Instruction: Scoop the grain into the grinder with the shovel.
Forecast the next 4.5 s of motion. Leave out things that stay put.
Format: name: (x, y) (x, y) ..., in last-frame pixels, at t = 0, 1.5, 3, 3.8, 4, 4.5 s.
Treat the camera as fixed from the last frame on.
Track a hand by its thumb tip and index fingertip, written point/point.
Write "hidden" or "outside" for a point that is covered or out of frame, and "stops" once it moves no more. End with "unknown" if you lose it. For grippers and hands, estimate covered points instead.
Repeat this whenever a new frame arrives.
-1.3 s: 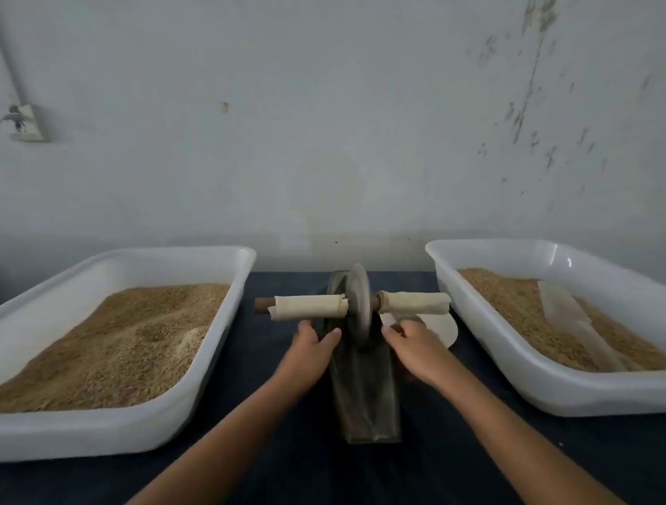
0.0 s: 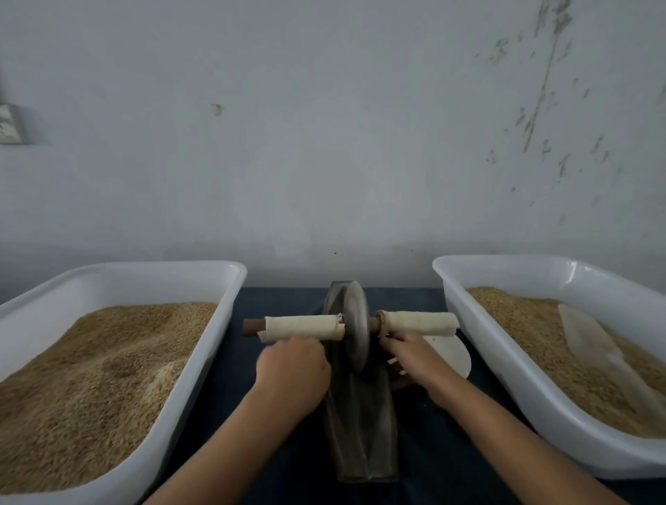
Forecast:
translucent plastic scoop: (604, 356) (604, 356) (531, 345) (519, 339) (511, 333) (520, 323)
left hand: (326, 350)/(318, 360) (341, 322)/(327, 301) (347, 321)/(334, 296) (347, 323)/(333, 300) (346, 322)/(332, 297) (347, 323)/(329, 302)
right hand: (377, 335)/(368, 344) (526, 300)/(520, 304) (538, 330)/(538, 323) (531, 355)/(518, 348) (508, 331)/(507, 333) (532, 327)/(515, 298)

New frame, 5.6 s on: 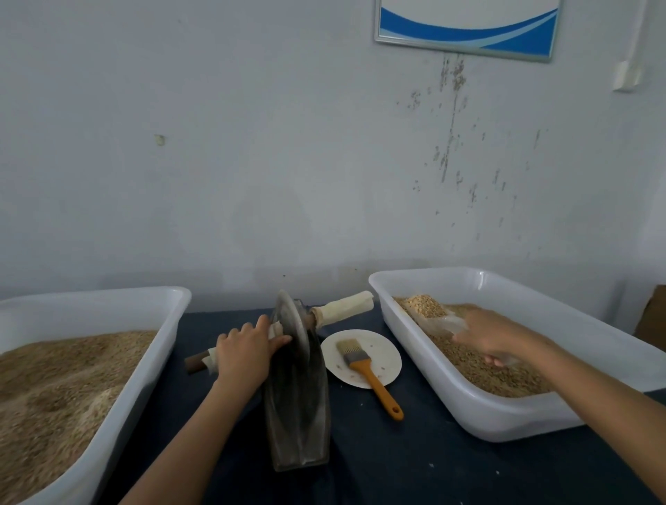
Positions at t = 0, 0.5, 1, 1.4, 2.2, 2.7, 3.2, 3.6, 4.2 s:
translucent plastic scoop: (440, 322) (433, 312) (351, 357) (345, 373) (331, 366) (333, 350) (324, 352) (311, 342) (326, 324)
left hand: (289, 329)/(267, 323) (289, 329)/(267, 326) (289, 329)/(262, 323) (291, 321)/(268, 311) (289, 320)/(271, 312) (290, 320)/(271, 311) (290, 321)/(273, 310) (289, 321)/(271, 317) (279, 322)/(272, 317)
right hand: (456, 336)/(459, 318) (455, 334)/(461, 331) (388, 379)/(414, 382) (381, 393)/(406, 394) (368, 366)/(387, 355) (374, 327)/(378, 324) (379, 311)/(372, 333) (365, 306)/(354, 331) (369, 323)/(365, 313)

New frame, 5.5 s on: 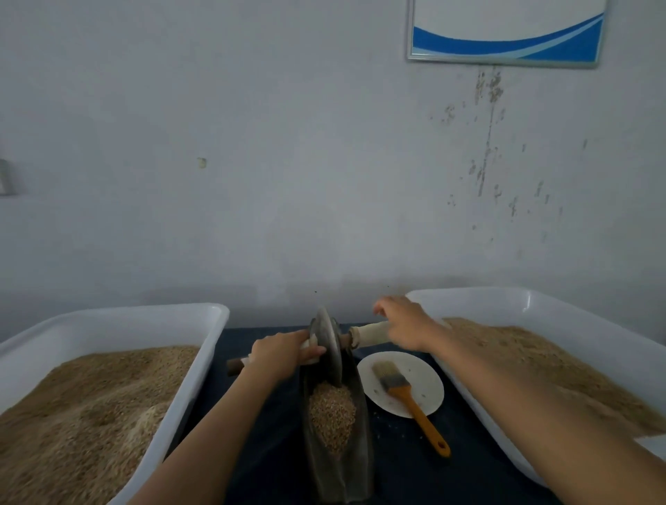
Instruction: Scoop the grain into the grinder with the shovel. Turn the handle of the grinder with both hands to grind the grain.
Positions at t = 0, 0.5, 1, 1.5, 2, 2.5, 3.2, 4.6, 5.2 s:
metal grinding wheel with cloth-wrapped wooden handles: (329, 344) (336, 348) (328, 336) (329, 364) (329, 364) (327, 364) (330, 371) (332, 370) (328, 359)
left hand: (323, 345)/(309, 338) (331, 355)/(314, 332) (324, 343)/(301, 325) (322, 378)/(299, 361) (324, 372)/(301, 357) (320, 368)/(298, 360) (295, 345)/(287, 364) (295, 349)/(285, 370) (292, 355)/(289, 347)
right hand: (390, 325)/(376, 312) (362, 348)/(365, 345) (365, 328)/(366, 328) (370, 376)/(369, 362) (363, 377)/(363, 361) (363, 378)/(365, 363) (372, 380)/(366, 367) (378, 373)/(374, 365) (372, 352)/(364, 345)

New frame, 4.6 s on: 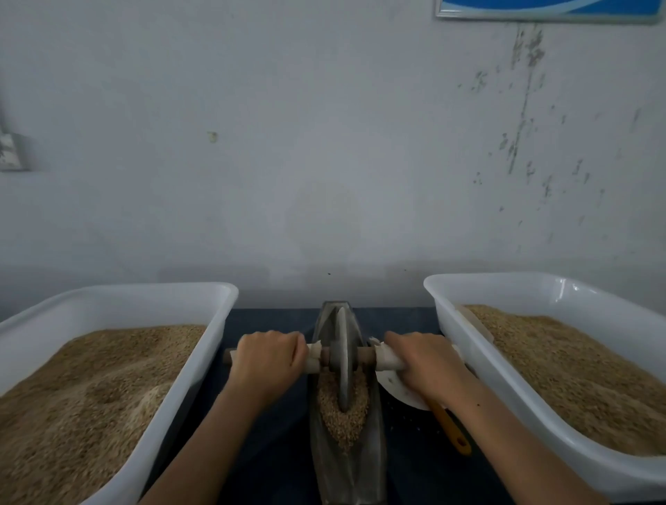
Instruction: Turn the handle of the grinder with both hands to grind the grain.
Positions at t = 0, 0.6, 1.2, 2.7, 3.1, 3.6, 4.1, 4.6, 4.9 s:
left hand: (304, 333)/(294, 354) (302, 339)/(299, 330) (298, 363)/(295, 362) (300, 359)/(298, 345) (296, 376)/(293, 360) (300, 361)/(300, 349) (309, 349)/(306, 337) (303, 367)/(301, 353) (305, 360)/(301, 349)
right hand: (393, 361)/(388, 353) (387, 339)/(379, 331) (391, 376)/(381, 367) (389, 364)/(383, 356) (392, 376)/(387, 366) (391, 366)/(385, 360) (386, 355)/(383, 352) (395, 379)/(384, 363) (390, 360)/(383, 356)

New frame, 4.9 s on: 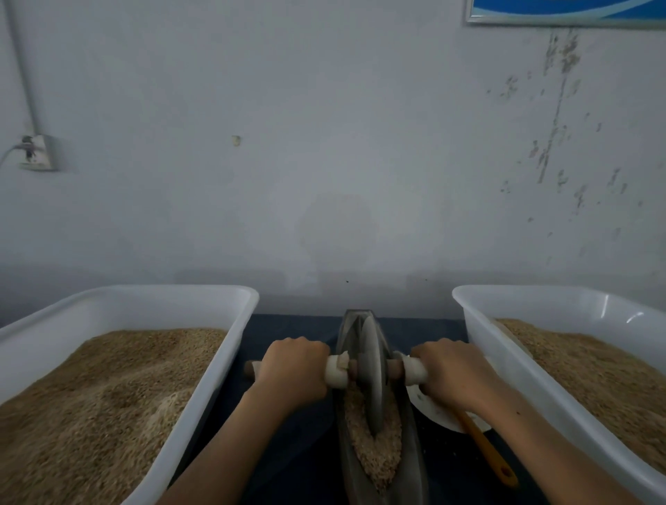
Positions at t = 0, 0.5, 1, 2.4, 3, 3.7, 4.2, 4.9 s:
left hand: (328, 371)/(324, 358) (326, 383)/(319, 370) (330, 361)/(324, 348) (330, 369)/(326, 360) (327, 377)/(320, 366) (322, 375)/(322, 358) (324, 359)/(318, 349) (323, 367)/(317, 363)
right hand: (420, 374)/(412, 370) (428, 398)/(415, 385) (414, 365)/(415, 366) (415, 370)/(412, 366) (421, 388)/(418, 377) (430, 391)/(420, 373) (418, 355)/(416, 354) (411, 355)/(402, 348)

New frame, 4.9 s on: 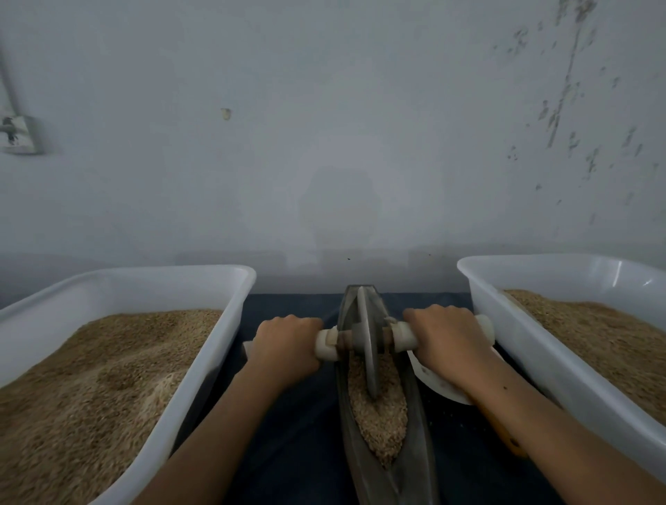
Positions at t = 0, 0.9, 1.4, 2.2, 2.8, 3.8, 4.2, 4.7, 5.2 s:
left hand: (323, 345)/(318, 340) (328, 336)/(321, 322) (318, 359)/(316, 344) (319, 352)/(315, 338) (319, 356)/(316, 339) (320, 348)/(314, 338) (320, 347)/(313, 337) (322, 340)/(317, 329) (318, 359)/(312, 347)
right hand: (415, 330)/(406, 322) (414, 333)/(410, 327) (414, 343)/(411, 342) (416, 345)/(412, 345) (416, 353)/(408, 349) (409, 342)/(405, 339) (408, 342)/(403, 338) (404, 330)/(404, 329) (414, 356)/(402, 349)

